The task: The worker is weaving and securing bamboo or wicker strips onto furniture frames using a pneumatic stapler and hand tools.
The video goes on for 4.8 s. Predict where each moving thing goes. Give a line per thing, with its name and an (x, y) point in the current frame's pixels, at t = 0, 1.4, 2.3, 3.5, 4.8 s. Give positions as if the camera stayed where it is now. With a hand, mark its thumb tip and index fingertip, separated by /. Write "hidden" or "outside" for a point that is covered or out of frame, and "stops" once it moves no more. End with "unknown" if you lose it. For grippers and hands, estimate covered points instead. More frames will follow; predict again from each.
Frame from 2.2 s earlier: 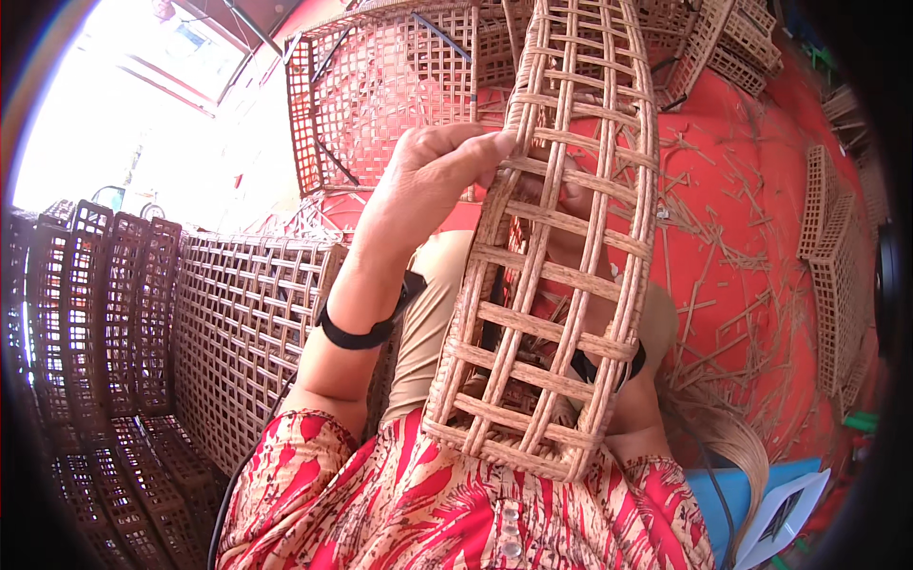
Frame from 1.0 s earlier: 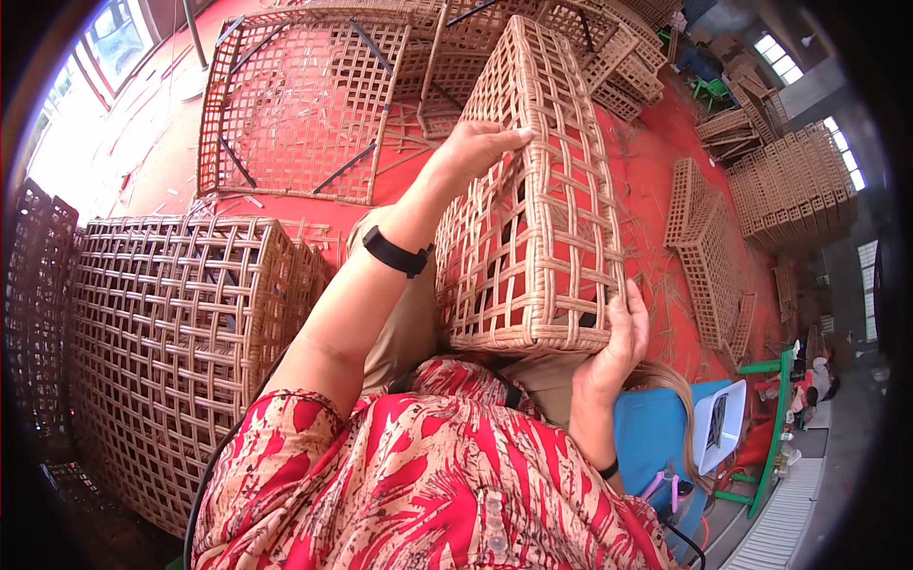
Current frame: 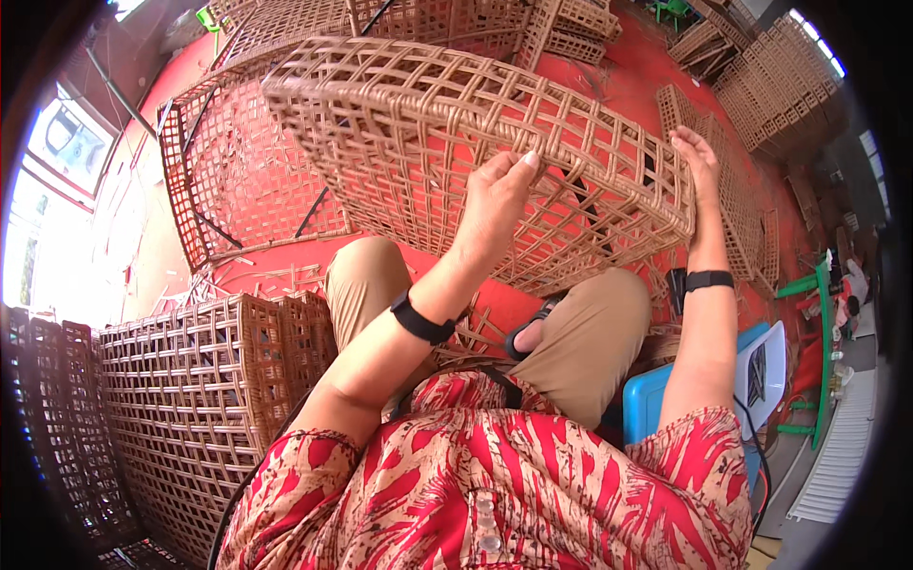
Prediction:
woven wicker tray frame: (485, 164) (472, 196) (496, 207) (428, 212) (418, 205)
gray pneumatic stapler: hidden hidden (717, 468) (752, 444) (625, 272)
pink-handled cutting pliers: hidden hidden (702, 443) (671, 427) (671, 427)
left hand: (531, 157)/(538, 177) (494, 209)/(499, 233) (501, 207)/(521, 212) (533, 232)/(550, 238) (565, 246)/(555, 265)
right hand: (676, 138)/(676, 127) (739, 155)/(729, 137) (677, 447)/(679, 454) (764, 437)/(770, 433) (654, 308)/(662, 287)

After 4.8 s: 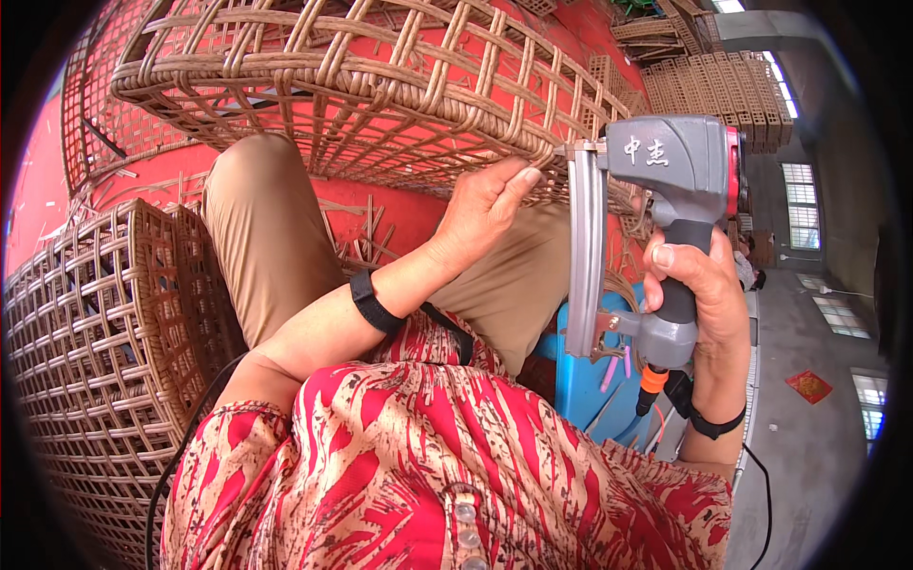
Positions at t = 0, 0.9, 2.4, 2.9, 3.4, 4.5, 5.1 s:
woven wicker tray frame: (378, 93) (415, 107) (376, 79) (376, 79) (376, 79) (397, 87) (389, 81)
gray pneumatic stapler: (659, 214) (685, 334) (643, 423) stops
pink-handled cutting pliers: (618, 365) hidden (590, 242) (558, 235) (545, 164) (614, 357) (622, 381)
wicker strip end: hidden hidden (443, 207) (475, 156) (508, 163) hidden hidden
left hand: (534, 171)/(512, 189) (481, 140)/(487, 145) (565, 248)/(572, 217) (491, 219)/(461, 150) (517, 194)/(526, 214) (477, 151)/(494, 99) (477, 134)/(501, 110)
right hand: (654, 252)/(649, 233) (706, 349)/(695, 332) (598, 302)/(591, 224) (509, 264)/(539, 194) (515, 178)/(559, 125) (591, 366)/(625, 346) (518, 146)/(533, 115)

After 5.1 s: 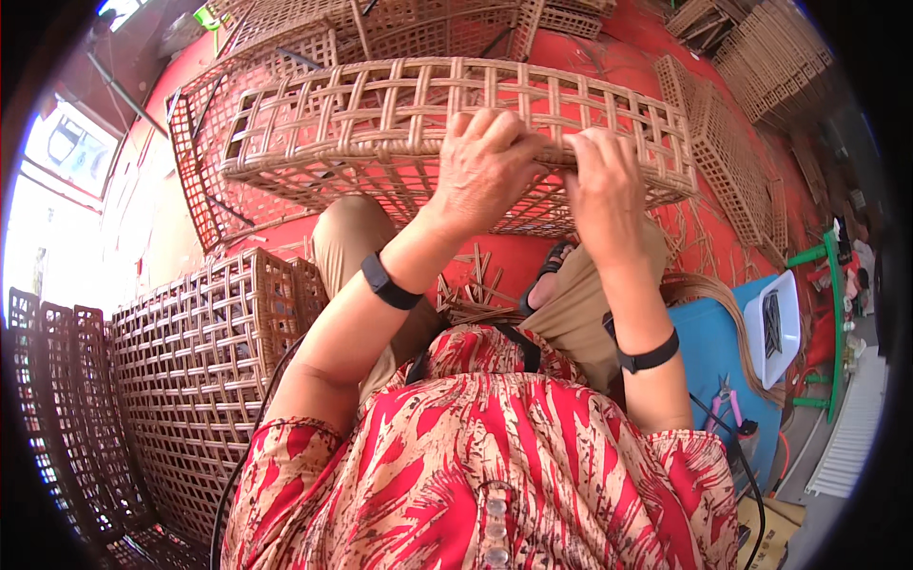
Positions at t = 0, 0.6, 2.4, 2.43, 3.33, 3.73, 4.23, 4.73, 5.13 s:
woven wicker tray frame: (456, 142) (442, 151) (470, 128) (470, 126) (464, 138) (476, 127) (455, 125) (447, 104) (402, 108)
left hand: (538, 171)/(548, 144) (422, 156)/(412, 108) (385, 71)/(374, 48) (379, 68)/(368, 45) (348, 54)/(329, 34) (352, 53)/(329, 33) (382, 51)/(341, 28) (281, 49)/(245, 46) (512, 176)/(402, 141)
right hand: (578, 173)/(576, 140) (518, 156)/(519, 118) (638, 76)/(656, 71) (643, 76)/(664, 75) (633, 56)/(644, 47) (631, 54)/(642, 44) (673, 93)/(668, 88) (649, 36)/(630, 28) outside

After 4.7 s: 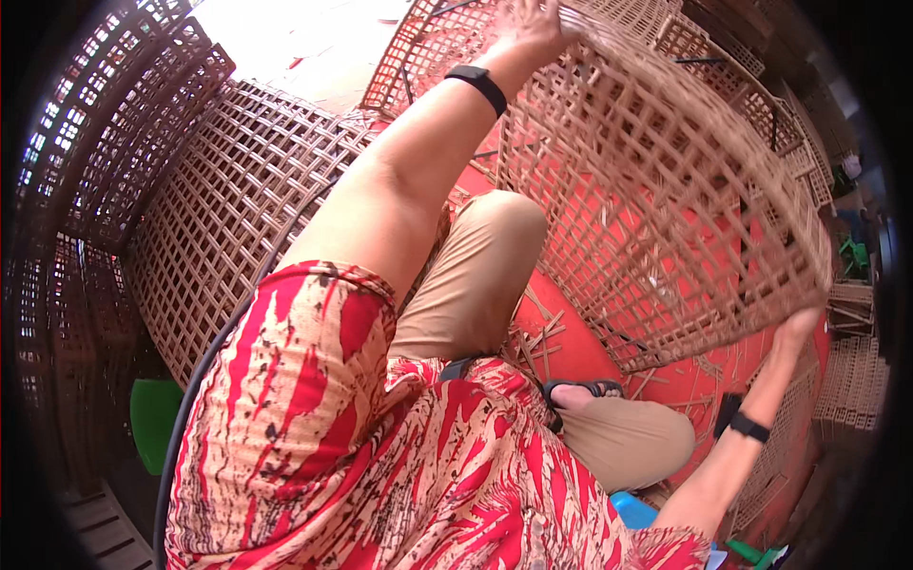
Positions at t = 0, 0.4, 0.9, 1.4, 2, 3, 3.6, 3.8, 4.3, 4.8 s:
woven wicker tray frame: (656, 192) (639, 167) (576, 97) (563, 99) (496, 83) (216, 308) (240, 277) (223, 273) (229, 270) (245, 260)
left hand: (579, 28)/outside (666, 296)/(616, 190) (587, 88)/(539, 61) (513, 218)/(526, 230) (505, 245)/(540, 244) (315, 415)/(332, 411) (301, 399)/(286, 380) (276, 386)/(264, 367) (303, 406)/(258, 376) (278, 394)/(255, 378)
right hand: (822, 282)/(814, 262) (788, 46)/(772, 37) (651, 150)/(631, 152) (639, 122)/(624, 135) (525, 88)/(525, 91) (242, 175)/(263, 105) (427, 165)/(447, 161) (394, 157)/(410, 147) (383, 201)/(395, 159) (501, 143)/(512, 119)

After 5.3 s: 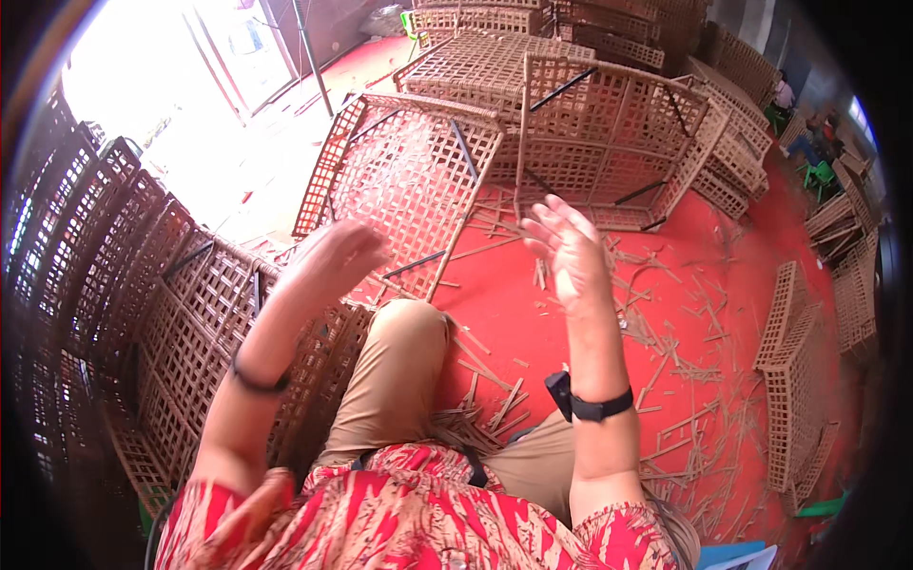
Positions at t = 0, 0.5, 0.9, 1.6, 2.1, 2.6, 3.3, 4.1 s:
woven wicker tray frame with black braces: (397, 192) (413, 205) (410, 208) (408, 178) (499, 207) (507, 228) (515, 197) (496, 189)
left hand: (384, 260)/(380, 249) (478, 121)/(489, 98) (489, 123)/(485, 117) (433, 46)/(436, 37) (565, 38)/(554, 26) (619, 87)/(618, 78) (638, 173)/(648, 128) (525, 69)/(523, 48)
right hand: (547, 210)/(547, 198) (614, 260)/(600, 254) (606, 263)/(591, 256) (542, 237)/(530, 240) (627, 235)/(605, 262) (589, 272)/(599, 268) (649, 275)/(641, 276) (577, 249)/(583, 238)

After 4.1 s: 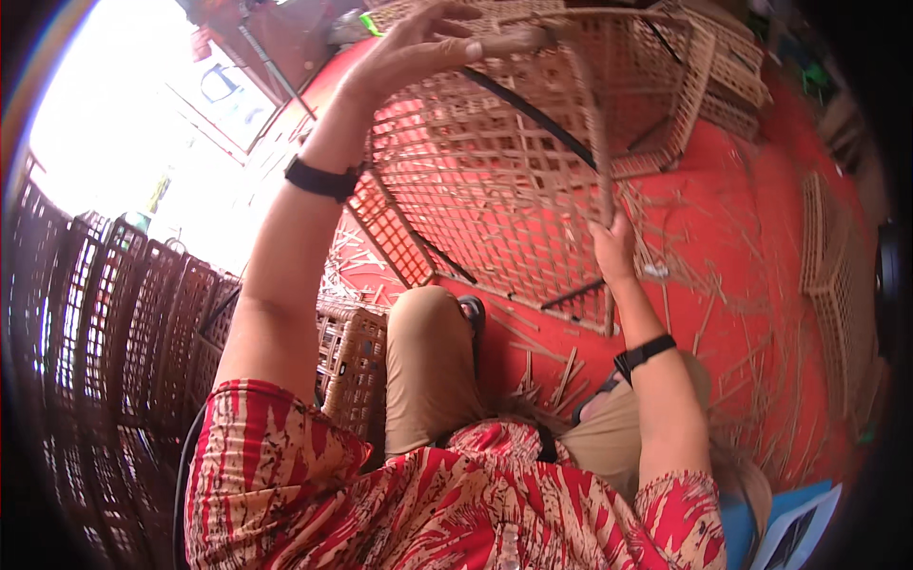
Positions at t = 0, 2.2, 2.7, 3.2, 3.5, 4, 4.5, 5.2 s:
woven wicker tray frame with black braces: (485, 178) (491, 224) (567, 194) (603, 212) (593, 216) (578, 238) (580, 274) (548, 342)
left hand: (462, 47)/(455, 22) (483, 10)/outside (458, 15)/(454, 0) (436, 135)/(430, 121) (439, 137)/(434, 129) (424, 183)/(423, 188) (390, 265)/(358, 260) (568, 387)/(573, 353)
right hand: (588, 220)/(592, 205) (564, 259)/(567, 242) (670, 187)/(663, 160) (680, 150)/(673, 136) (664, 157)/(656, 144) (648, 195)/(639, 193) (664, 276)/(668, 266) (658, 380)/(651, 358)

